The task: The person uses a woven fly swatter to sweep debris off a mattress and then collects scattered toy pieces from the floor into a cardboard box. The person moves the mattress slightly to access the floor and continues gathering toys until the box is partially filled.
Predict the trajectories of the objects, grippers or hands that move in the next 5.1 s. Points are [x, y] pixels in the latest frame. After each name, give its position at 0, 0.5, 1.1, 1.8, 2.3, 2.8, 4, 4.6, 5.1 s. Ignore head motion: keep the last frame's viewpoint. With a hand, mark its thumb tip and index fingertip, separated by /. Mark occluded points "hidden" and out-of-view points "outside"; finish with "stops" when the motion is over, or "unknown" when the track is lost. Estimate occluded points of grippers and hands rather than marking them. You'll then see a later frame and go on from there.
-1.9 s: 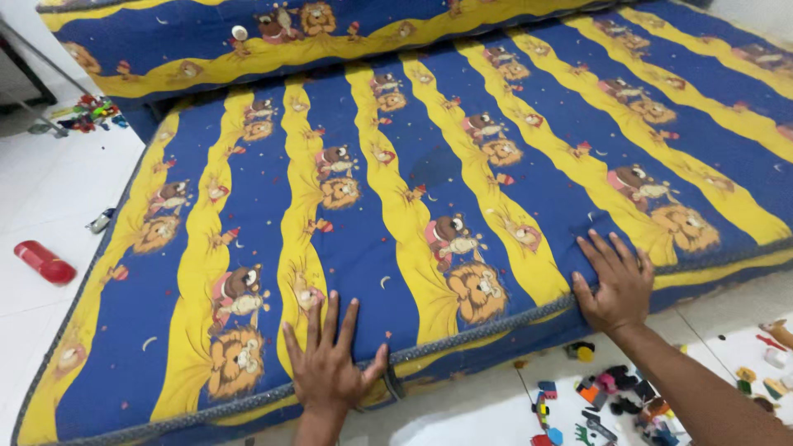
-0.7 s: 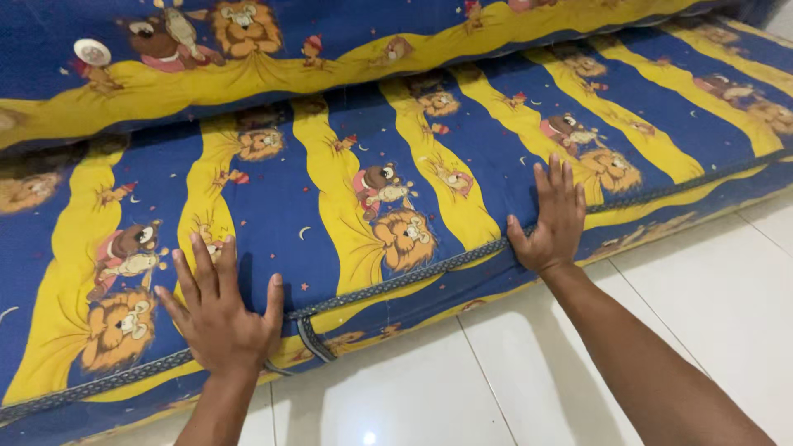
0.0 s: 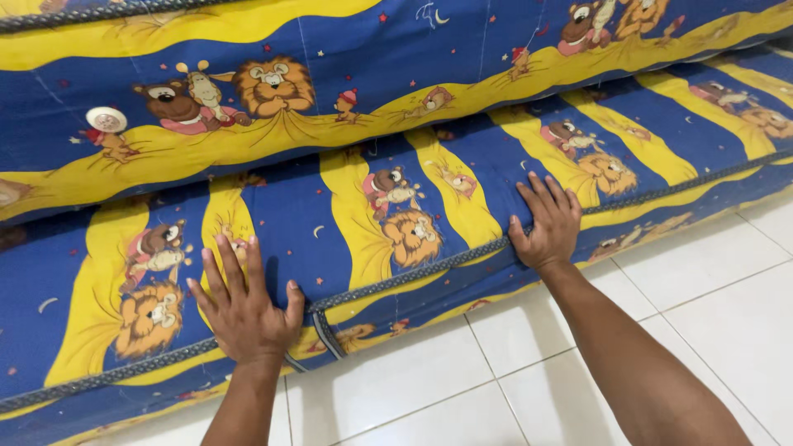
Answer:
blue and yellow cartoon trundle mattress: [396, 248] [390, 255] [391, 220] [405, 228] [424, 215] stops
woven rattan swatter: hidden hidden hidden hidden hidden hidden outside outside [438, 256]
left hand: [290, 279]/[249, 236] [292, 280]/[244, 237] [294, 223]/[256, 199] [301, 245]/[258, 223] [467, 398]/[419, 366] [468, 441]/[423, 409] [565, 444]/[547, 410] [588, 418]/[567, 383] [347, 292]/[324, 273]
right hand: [510, 217]/[520, 183] [515, 216]/[524, 185] [486, 176]/[497, 153] [487, 189]/[503, 165] [537, 351]/[550, 317] [529, 404]/[542, 371] outside outside [505, 354]/[503, 323]

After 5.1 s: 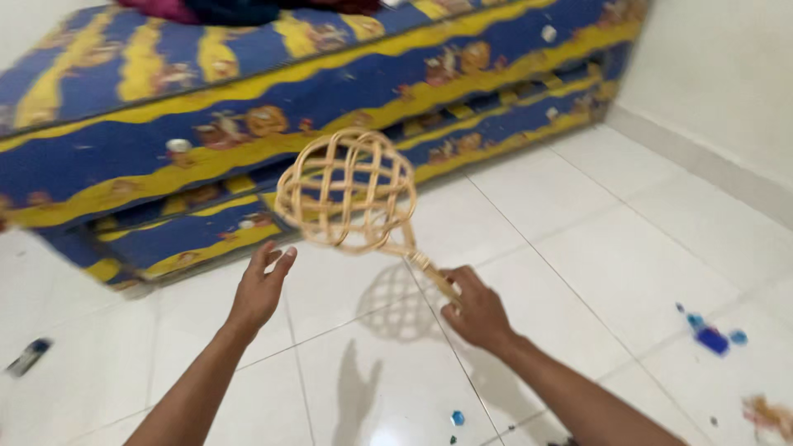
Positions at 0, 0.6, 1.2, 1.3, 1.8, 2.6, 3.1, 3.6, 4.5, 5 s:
woven rattan swatter: [365, 211] outside outside outside outside outside outside outside hidden hidden
left hand: [289, 263]/[271, 251] outside outside outside outside outside outside outside outside outside
right hand: [454, 308]/[449, 278] [2, 151]/[24, 122] outside outside outside outside outside outside outside outside

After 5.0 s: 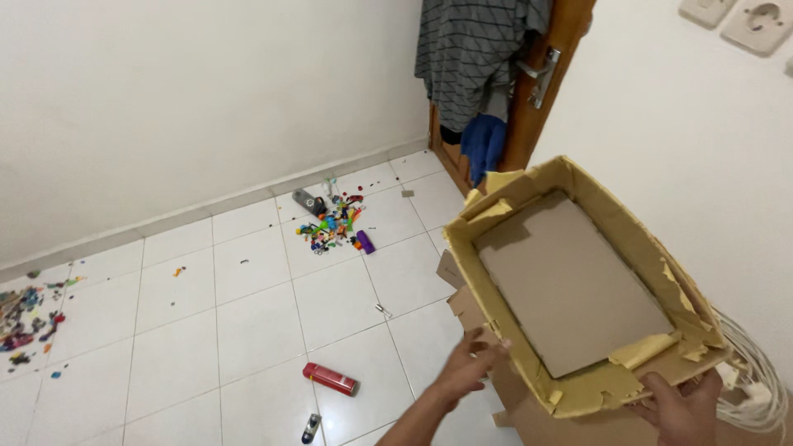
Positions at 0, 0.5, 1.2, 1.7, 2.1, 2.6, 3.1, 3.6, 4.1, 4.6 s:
taped cardboard box: [580, 285] [371, 294] [173, 348] [72, 331] outside outside outside outside outside outside
left hand: [503, 347]/[476, 332] [330, 369]/[327, 359] outside outside outside outside outside outside outside outside
right hand: [644, 373]/[683, 354] [453, 307]/[479, 263] [244, 329]/[248, 318] [125, 282]/[129, 277] [16, 250]/[23, 250] outside outside outside outside outside

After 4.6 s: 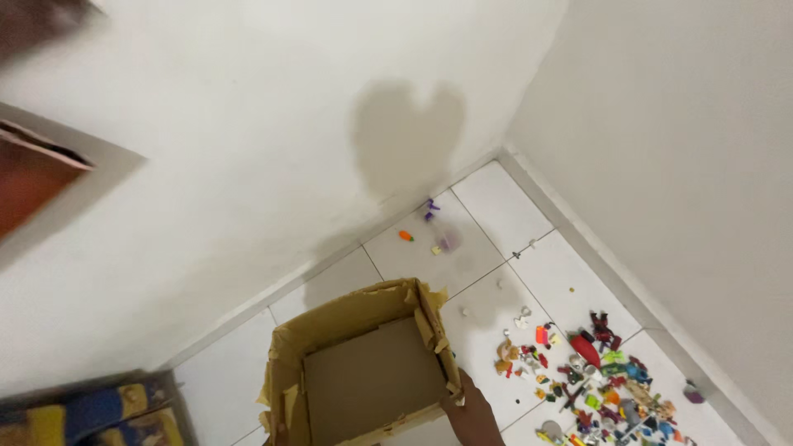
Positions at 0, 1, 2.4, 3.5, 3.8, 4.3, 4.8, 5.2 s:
taped cardboard box: [359, 369] [359, 297] stops
dark blue toy block: hidden hidden [449, 274] hidden hidden hidden [339, 299] [339, 299]
light blue toy piece: hidden [439, 371] [387, 301] hidden hidden hidden hidden hidden
tiny dark teal brick: hidden [432, 379] [432, 379] [456, 277] [362, 325] stops
small white toy piece: hidden [456, 329] [456, 329] hidden hidden [486, 296] [345, 286] [345, 286]
left hand: [282, 387]/[282, 399] [347, 335]/[326, 320] [397, 317]/[396, 304] [361, 322]/[357, 305] [363, 312]/[358, 294] [362, 317]/[359, 298] [352, 299]/[343, 282] [345, 275]/[333, 256]
right hand: [443, 399]/[458, 366] [452, 366]/[439, 355] [454, 283]/[450, 271] [446, 298]/[446, 297] [453, 303]/[455, 289] [475, 310]/[475, 299] [437, 286]/[437, 263] [429, 258]/[421, 242]

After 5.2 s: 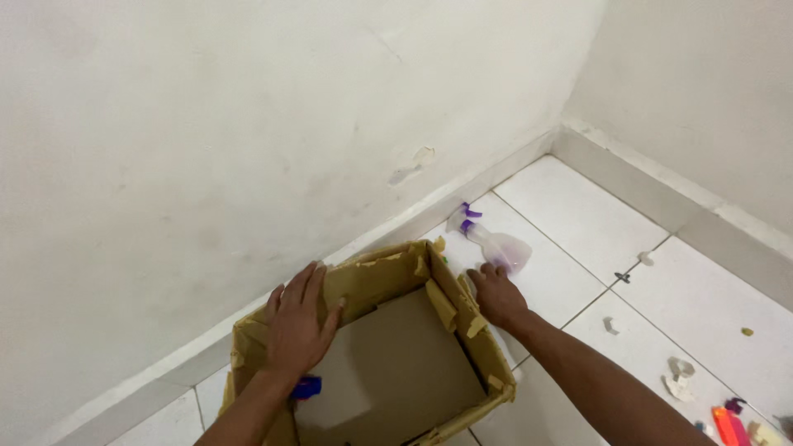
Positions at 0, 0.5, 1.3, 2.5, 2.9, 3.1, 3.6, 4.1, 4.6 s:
taped cardboard box: [372, 353] [372, 353] [372, 353] hidden [413, 322] [419, 333] [415, 345] [428, 338] [439, 346]
small white toy piece: [646, 258] [646, 258] [646, 258] hidden [639, 276] [610, 254] [396, 422] hidden hidden
tiny gray toy piece: [622, 276] [622, 276] [622, 276] hidden hidden [613, 263] [388, 399] stops
flat cream toy piece: [678, 387] [678, 387] [678, 387] [678, 387] [678, 387] [678, 387] [659, 339] [640, 290] [402, 352]
left hand: [340, 303]/[319, 266] [351, 302]/[322, 262] [307, 330]/[275, 292] unknown
right hand: [482, 293]/[466, 267] [443, 281]/[438, 268] [600, 343]/[583, 306] [638, 273]/[638, 250] [638, 281]/[638, 266] [604, 271]/[609, 250] [663, 375]/[679, 330] [630, 307]/[628, 284] outside/[761, 426]

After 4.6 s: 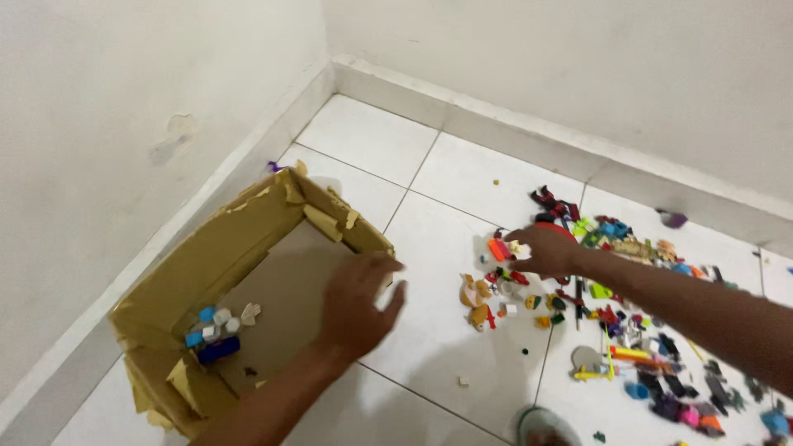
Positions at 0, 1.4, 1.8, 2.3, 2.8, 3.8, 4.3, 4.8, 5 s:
taped cardboard box: [254, 304] [254, 304] [254, 304] [254, 304] [254, 304] [254, 304] [267, 306] [385, 239] [403, 199]
thin white toy stick: hidden hidden hidden hidden hidden [567, 324] [501, 266] stops
left hand: [397, 288]/[393, 270] [232, 243]/[219, 257] [456, 219]/[447, 220] [510, 332]/[506, 314] [496, 367]/[490, 343] [505, 318]/[509, 327] [370, 332]/[361, 293] [477, 239]/[480, 214] [499, 212]/[493, 176]
right hand: [511, 265]/[506, 237] [430, 257]/[425, 217] [582, 262]/[590, 253] [661, 370]/[664, 333] [644, 317]/[644, 294] [557, 382]/[540, 369] [597, 341]/[617, 304] [616, 368]/[632, 323] [623, 375]/[639, 325]

